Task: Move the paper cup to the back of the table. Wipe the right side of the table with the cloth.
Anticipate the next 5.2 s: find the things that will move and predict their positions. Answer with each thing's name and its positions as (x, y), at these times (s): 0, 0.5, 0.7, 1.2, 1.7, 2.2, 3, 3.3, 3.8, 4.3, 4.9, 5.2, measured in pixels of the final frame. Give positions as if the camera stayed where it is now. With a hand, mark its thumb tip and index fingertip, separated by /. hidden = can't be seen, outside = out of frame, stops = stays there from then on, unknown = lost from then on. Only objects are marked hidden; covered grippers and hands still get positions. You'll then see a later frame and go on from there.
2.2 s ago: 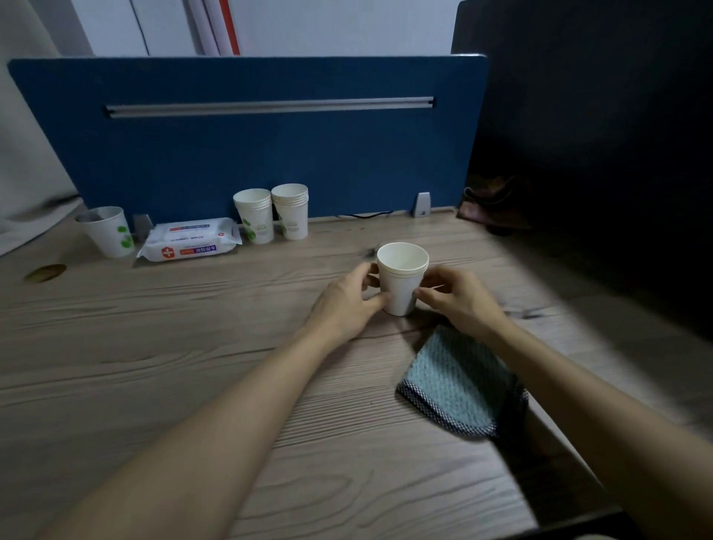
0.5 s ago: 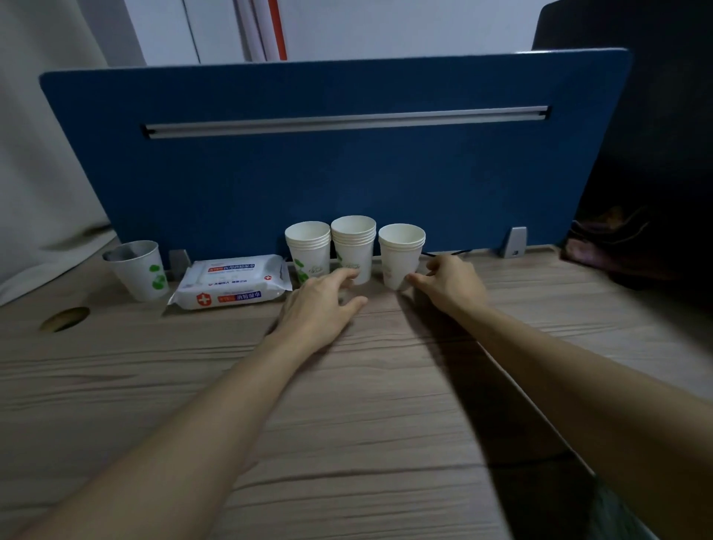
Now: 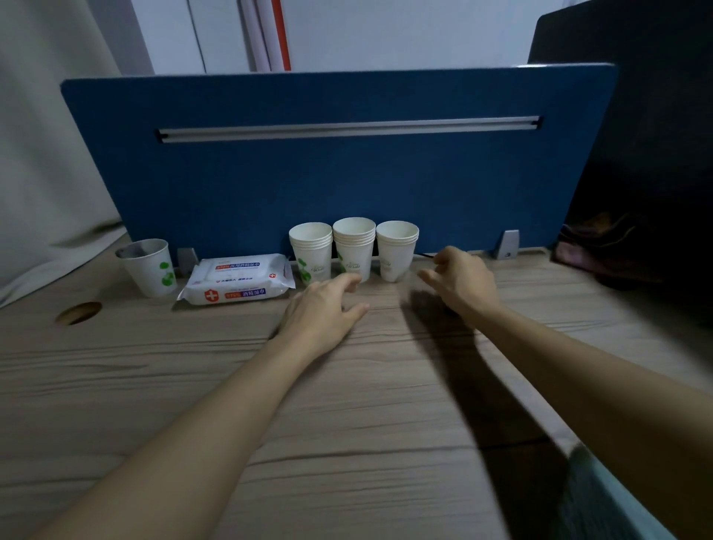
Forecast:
light blue cleaning cloth: (604, 507) (604, 507) (604, 507) (581, 471) (526, 478) (522, 501) (582, 407) (632, 455) (643, 492) (663, 504) outside (610, 434)
left hand: (367, 300)/(359, 274) (414, 357)/(402, 315) (442, 405)/(426, 349) (515, 504)/(486, 424) (482, 468)/(465, 403) (479, 447)/(466, 390) (471, 440)/(458, 388) (491, 439)/(475, 391) (509, 447)/(494, 398) (535, 446)/(514, 394) (520, 435)/(502, 386) (504, 424)/(488, 378)
right hand: (417, 268)/(434, 261) (490, 343)/(489, 312) (529, 397)/(522, 354) outside/(571, 489) outside/(522, 486) outside/(518, 505) (594, 458)/(570, 401) (681, 522)/(632, 448) outside/(654, 483) outside/(678, 499) outside (643, 495)/(611, 423)

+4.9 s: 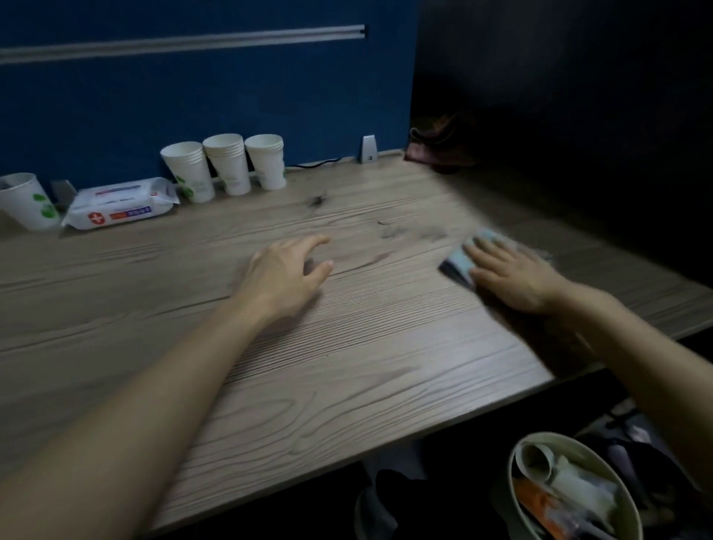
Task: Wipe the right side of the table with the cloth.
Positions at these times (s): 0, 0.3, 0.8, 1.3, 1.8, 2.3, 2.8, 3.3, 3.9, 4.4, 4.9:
light blue cleaning cloth: (490, 259) (427, 271) (424, 260) (432, 247) (417, 239) (417, 235) (430, 223) (435, 232) (415, 225) (372, 254) (401, 239)
left hand: (330, 259)/(328, 237) (324, 257)/(321, 236) (320, 251)/(318, 229) (318, 247)/(317, 226) (308, 247)/(307, 226) (302, 243)/(302, 223) (282, 240)/(281, 221) (286, 231)/(284, 213) (275, 234)/(273, 216) (267, 230)/(265, 210) (261, 231)/(259, 211)
right hand: (472, 272)/(466, 243) (409, 282)/(402, 251) (404, 270)/(401, 241) (408, 256)/(408, 229) (397, 247)/(395, 222) (396, 244)/(394, 219) (412, 231)/(410, 209) (421, 241)/(416, 216) (398, 234)/(394, 210) (359, 267)/(345, 239) (386, 247)/(378, 222)

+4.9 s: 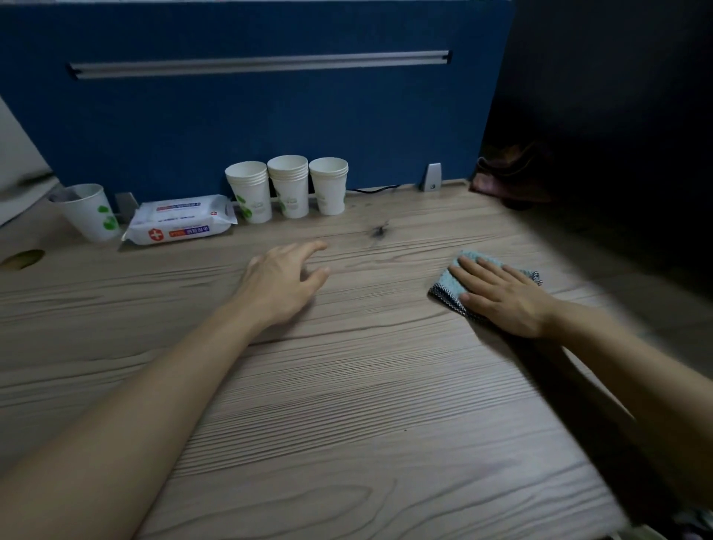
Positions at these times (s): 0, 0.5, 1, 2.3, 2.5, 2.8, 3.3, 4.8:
light blue cleaning cloth: (479, 285) (478, 264) (502, 255) (421, 234) (379, 264) (430, 227) (438, 222) (394, 222)
left hand: (328, 266)/(325, 242) (325, 262)/(324, 239) (320, 258)/(317, 238) (298, 250)/(296, 229) (303, 246)/(302, 227) (297, 244)/(296, 227) (294, 244)/(292, 226) (279, 232)/(277, 212)
right hand: (462, 293)/(451, 262) (455, 271)/(453, 245) (481, 261)/(479, 236) (403, 244)/(401, 223) (366, 275)/(355, 248) (410, 234)/(408, 217) (418, 225)/(420, 207) (382, 228)/(374, 210)

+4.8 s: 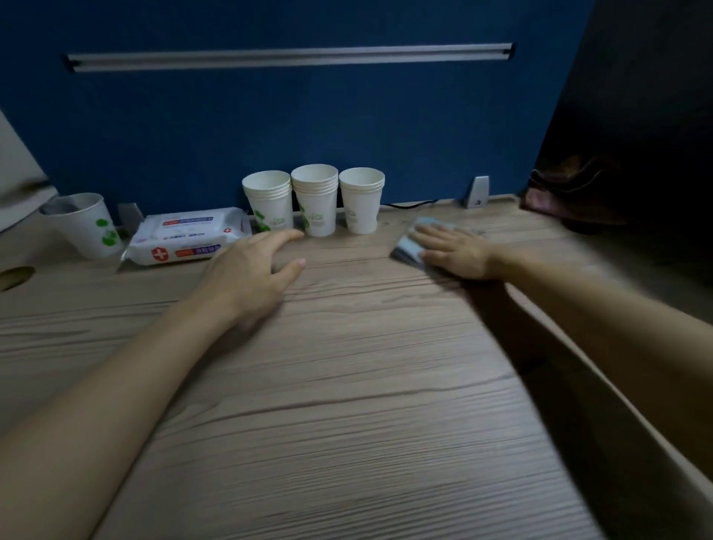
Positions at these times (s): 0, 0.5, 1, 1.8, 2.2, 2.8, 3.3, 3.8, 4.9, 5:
light blue cleaning cloth: (435, 245) (404, 279) (347, 290) (389, 285) (299, 279) (262, 284) (227, 292) (228, 297) (327, 326) (357, 320)
left hand: (303, 258)/(300, 232) (287, 266)/(285, 238) (257, 274)/(255, 244) (437, 288)/(430, 263) (329, 276)/(331, 255) (283, 284)/(287, 258) (248, 293)/(250, 266) (251, 301)/(257, 277) (365, 332)/(368, 294) (397, 328)/(397, 291)
right hand: (420, 253)/(411, 230) (393, 295)/(377, 265) (339, 311)/(323, 281) (505, 262)/(482, 253) (475, 269)/(455, 259) (438, 262)/(421, 254) (403, 272)/(386, 263) (410, 266)/(393, 260) (441, 288)/(423, 282) (445, 289)/(427, 283)

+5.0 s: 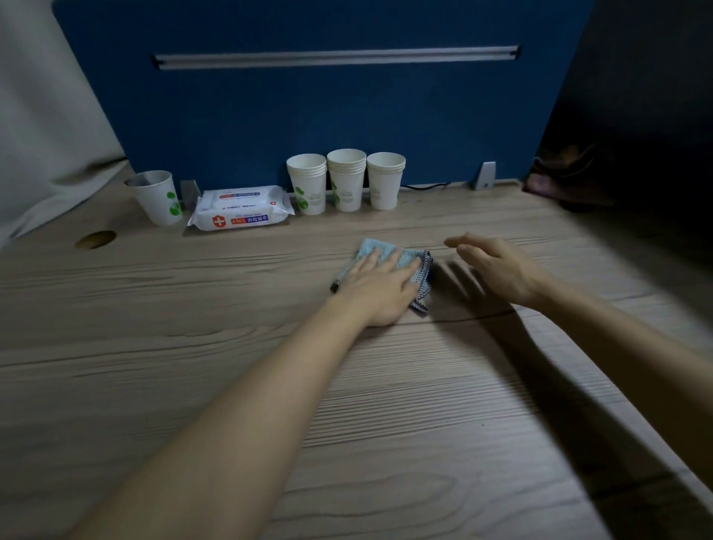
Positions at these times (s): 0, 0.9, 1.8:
light blue cleaning cloth: (384, 274) (219, 283) (178, 284)
left hand: (418, 278)/(417, 252) (247, 284)/(246, 258) (200, 285)/(208, 258)
right hand: (457, 246)/(443, 243) (372, 263)/(360, 259) (260, 258)/(257, 253)

